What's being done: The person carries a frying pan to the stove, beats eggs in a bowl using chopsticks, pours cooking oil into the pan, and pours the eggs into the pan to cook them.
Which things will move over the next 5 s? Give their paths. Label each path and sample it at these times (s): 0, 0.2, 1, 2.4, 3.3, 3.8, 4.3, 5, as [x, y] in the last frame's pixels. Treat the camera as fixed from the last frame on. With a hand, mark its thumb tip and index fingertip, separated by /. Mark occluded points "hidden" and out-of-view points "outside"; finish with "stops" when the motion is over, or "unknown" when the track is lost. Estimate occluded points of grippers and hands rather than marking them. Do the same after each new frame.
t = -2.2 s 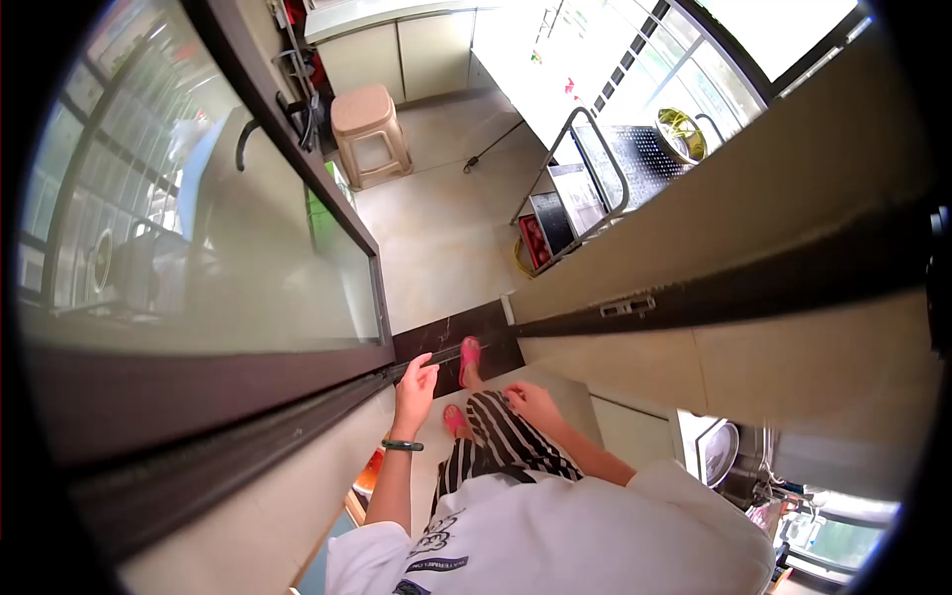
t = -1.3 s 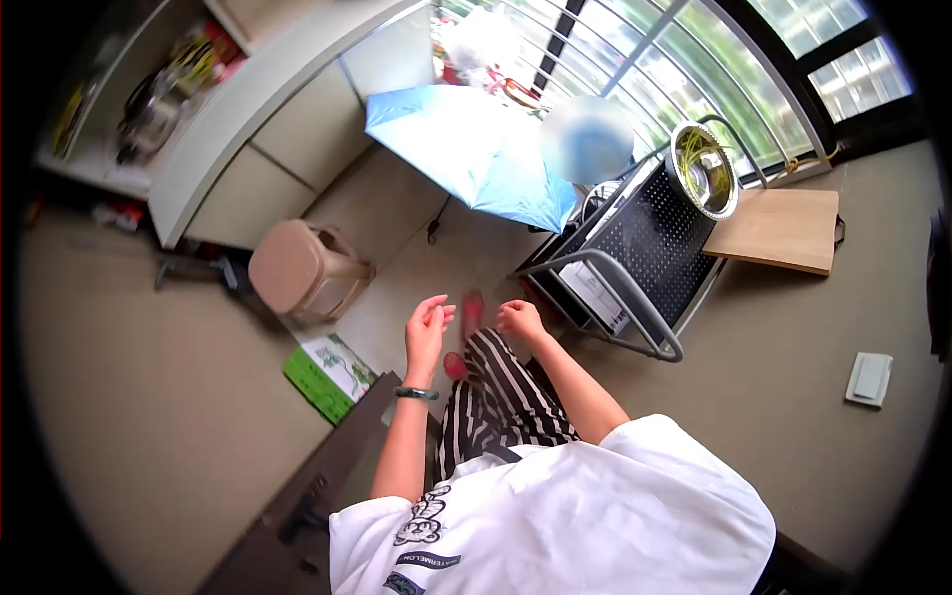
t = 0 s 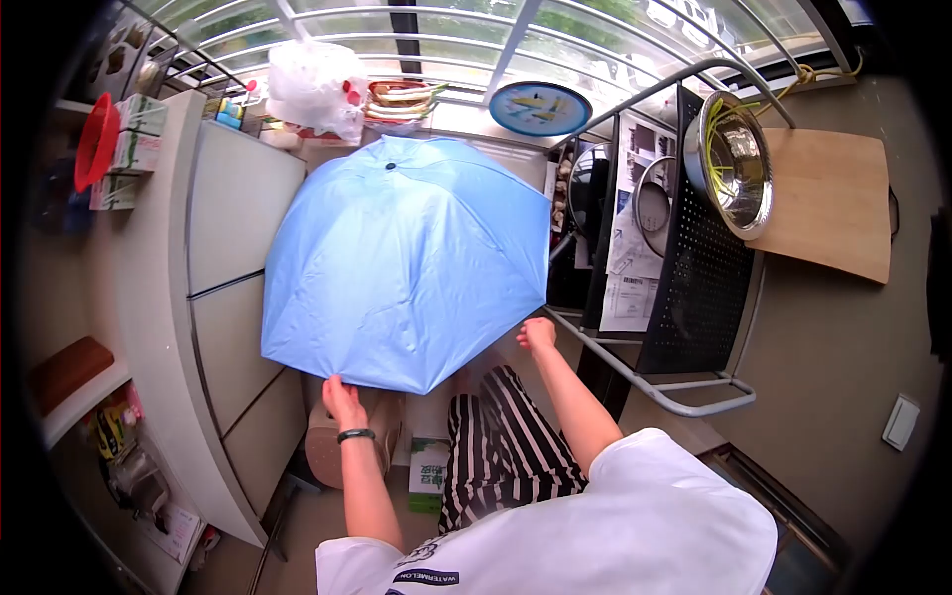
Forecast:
light blue umbrella: [405, 253] [408, 258] [407, 270] [394, 285] [383, 251] stops
black frying pan: [586, 190] [586, 190] [586, 190] [547, 183] [443, 290] [376, 344] [561, 342] [834, 483]
glass pan lid: [585, 184] [585, 184] [585, 184] [547, 178] [437, 320] [337, 549] hidden [493, 338]
left hand: [337, 374]/[337, 377] [322, 378]/[325, 379] [332, 395]/[332, 392] [364, 394]/[364, 396] [499, 406]/[511, 389] outside/[421, 589] outside [505, 395]/[503, 386]
right hand: [528, 320]/[523, 323] [562, 285]/[558, 290] [525, 283]/[541, 299] [522, 271]/[524, 274] [552, 443]/[562, 428] [527, 465]/[530, 442] [595, 495]/[605, 474] [674, 577]/[677, 579]

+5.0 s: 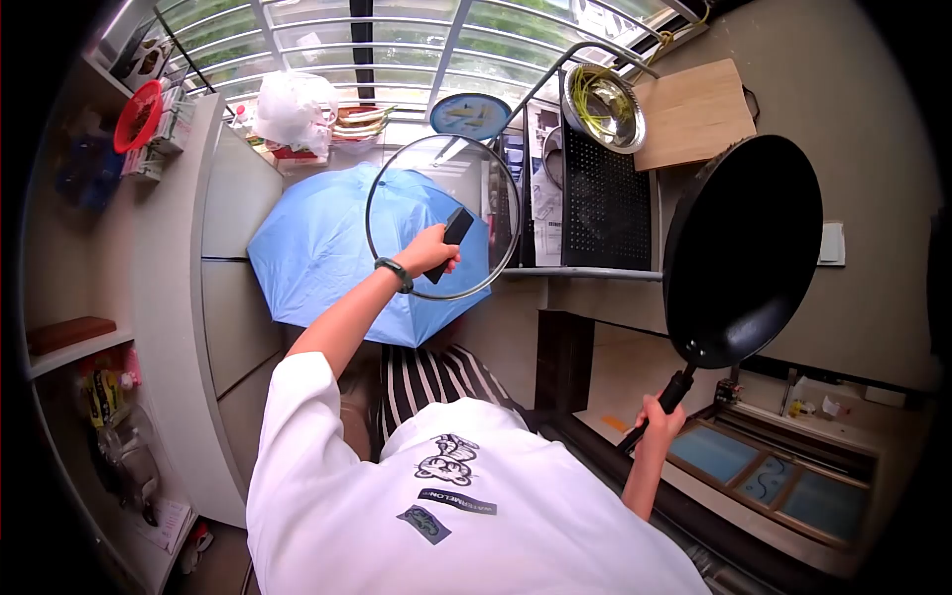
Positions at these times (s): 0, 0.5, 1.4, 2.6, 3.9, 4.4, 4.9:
black frying pan: [742, 250] [683, 245] [687, 291] [674, 324] [657, 286] [665, 287] [675, 292]
glass pan lid: [443, 217] [505, 195] [539, 207] [533, 212] [526, 186] [531, 158] [537, 196]
left hand: [455, 249]/[453, 246] [512, 216]/[511, 214] [566, 239]/[570, 234] [567, 246]/[572, 241] [536, 195]/[528, 194] [543, 166]/[538, 165] [560, 195]/[553, 200]
right hand: [650, 396]/[655, 401] [633, 387]/[640, 389] [612, 410]/[619, 414] [595, 426]/[600, 431] [596, 402]/[603, 405] [602, 400]/[607, 404] [607, 404]/[613, 408]

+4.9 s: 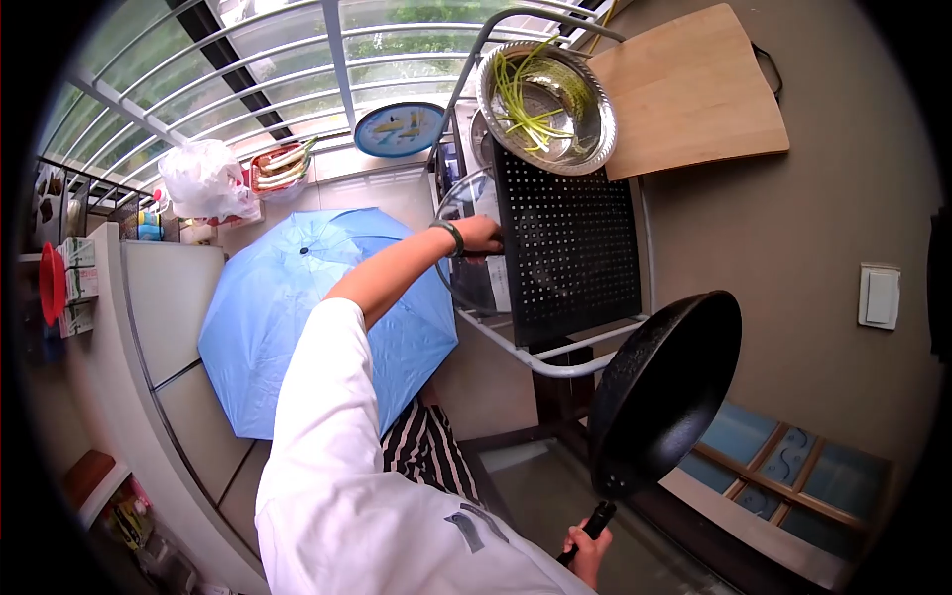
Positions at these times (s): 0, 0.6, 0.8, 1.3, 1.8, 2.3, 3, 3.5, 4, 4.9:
black frying pan: [665, 393] [671, 415] [670, 422] [667, 471] [683, 475] [707, 450] [725, 463] [755, 405] [802, 389] [833, 364]
glass pan lid: [479, 241] [484, 286] hidden hidden hidden hidden hidden hidden hidden hidden
gold-framed frosted sliding door: [781, 469] [781, 469] [781, 469] [781, 469] [781, 469] [781, 469] [781, 469] [781, 469] [781, 469] [804, 461]
left hand: [503, 247]/[496, 251] [523, 269]/[518, 270] [518, 262]/[515, 262] [506, 250]/[504, 244] [469, 253]/[478, 236] [493, 243]/[484, 243] [652, 457]/[647, 450] [735, 433]/[725, 436] [796, 401]/[794, 399] [829, 370]/[828, 369]
right hand: [573, 528]/[582, 528] [579, 532]/[585, 533] [580, 532]/[585, 535] [567, 555]/[568, 561] [605, 516]/[602, 519] [647, 487]/[643, 496] [690, 490]/[677, 497] [752, 437]/[736, 434] [769, 464]/[764, 464] [792, 456]/[788, 459]

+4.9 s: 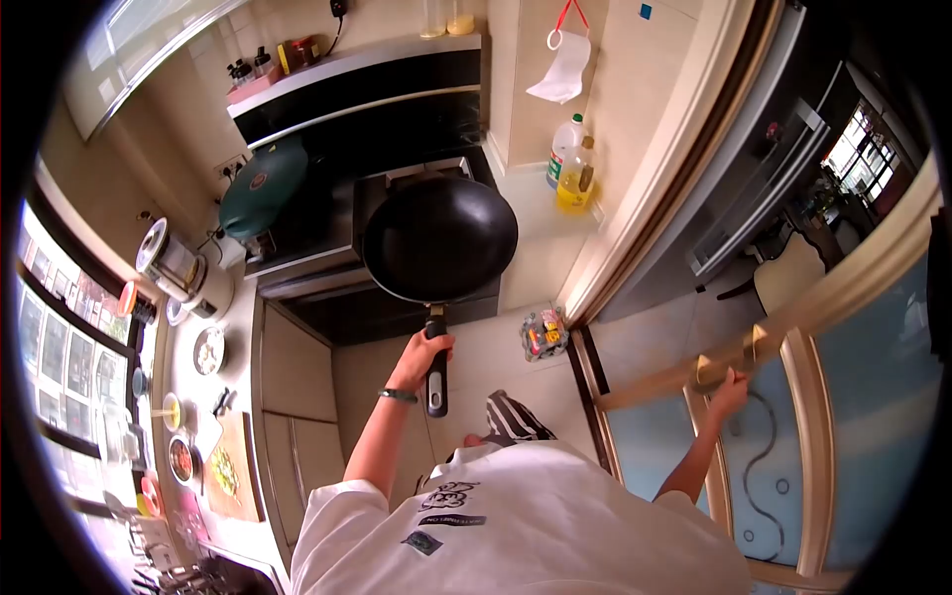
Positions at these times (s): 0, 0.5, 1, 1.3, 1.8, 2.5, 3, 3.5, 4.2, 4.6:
black frying pan: [440, 239] [437, 159] [431, 159] [428, 159] [427, 162] [426, 173] stops
gold-framed frosted sliding door: [759, 469] [752, 388] [731, 322] [718, 292] [691, 248] [665, 229] [283, 82] stops
left hand: [452, 339]/[449, 344] [455, 212]/[453, 217] [459, 203]/[457, 209] [458, 202]/[457, 208] [460, 201]/[460, 207] [426, 219]/[435, 233] [332, 301]/[339, 304] [275, 382]/[280, 378] [281, 355]/[285, 351] [288, 337]/[293, 335]
right hand: [732, 367]/[736, 375] [720, 332]/[728, 348] [701, 291]/[709, 299] [692, 273]/[698, 286] [675, 243]/[682, 254] [666, 226]/[672, 236] [386, 237]/[400, 244] [370, 241]/[387, 245] [386, 248]/[396, 240] [390, 243]/[391, 243]

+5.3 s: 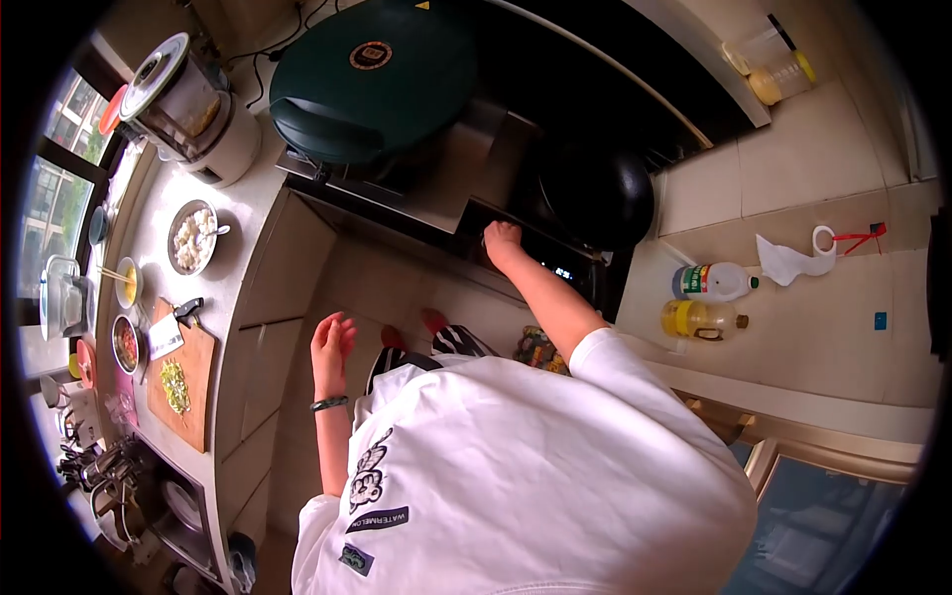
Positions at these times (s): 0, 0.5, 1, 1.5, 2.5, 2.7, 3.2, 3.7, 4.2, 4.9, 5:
left hand: [335, 322]/[340, 315] [322, 333]/[327, 326] [313, 332]/[319, 324] [318, 337]/[322, 329] [317, 326]/[322, 319] [315, 329]/[321, 322] [313, 330]/[320, 324] [314, 342]/[319, 336] [305, 342]/[310, 336] [314, 340]/[320, 334] [318, 335]/[324, 329]
right hand: [495, 237]/[494, 238] [495, 238]/[495, 236] [498, 245]/[498, 234] [498, 238]/[497, 235] [499, 248]/[497, 238] [498, 248]/[499, 237] [497, 238]/[501, 246] [500, 251]/[505, 243] [492, 251]/[499, 234] [510, 265]/[516, 267] [540, 275]/[551, 277]

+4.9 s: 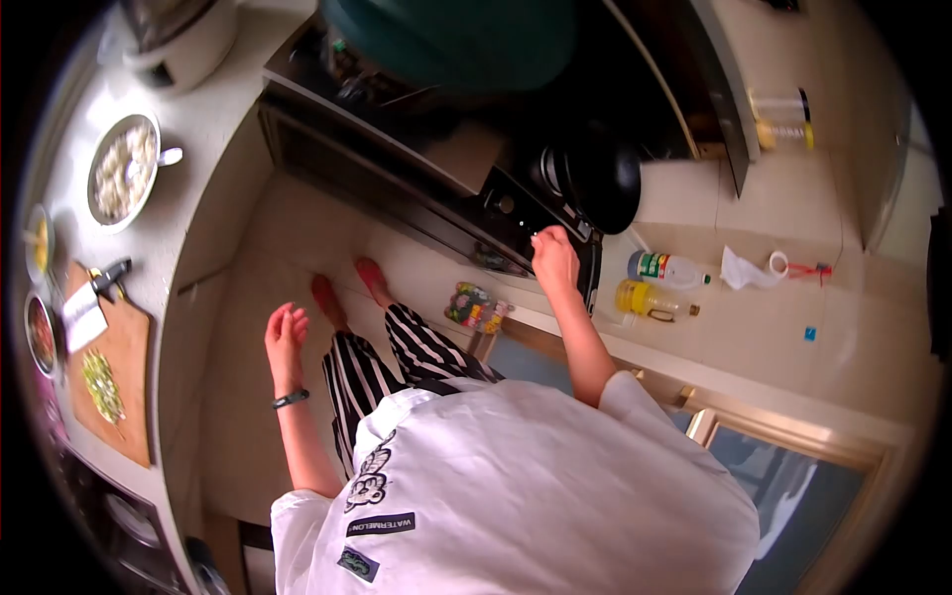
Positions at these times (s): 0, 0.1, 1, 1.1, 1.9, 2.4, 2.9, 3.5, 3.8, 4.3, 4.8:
left hand: [287, 312]/[291, 303] [296, 307]/[301, 298] [465, 324]/[460, 314] [472, 319]/[467, 310] [406, 390]/[404, 374] [252, 532]/[247, 519] [203, 561]/[196, 551] [164, 576]/[159, 567] [153, 584]/[148, 577] unknown
right hand: [537, 239]/[540, 242] [567, 255]/[573, 257] [618, 282]/[611, 282] [630, 298]/[623, 301] [564, 316]/[557, 317] [251, 411]/[247, 405] [95, 461]/[113, 447] unknown

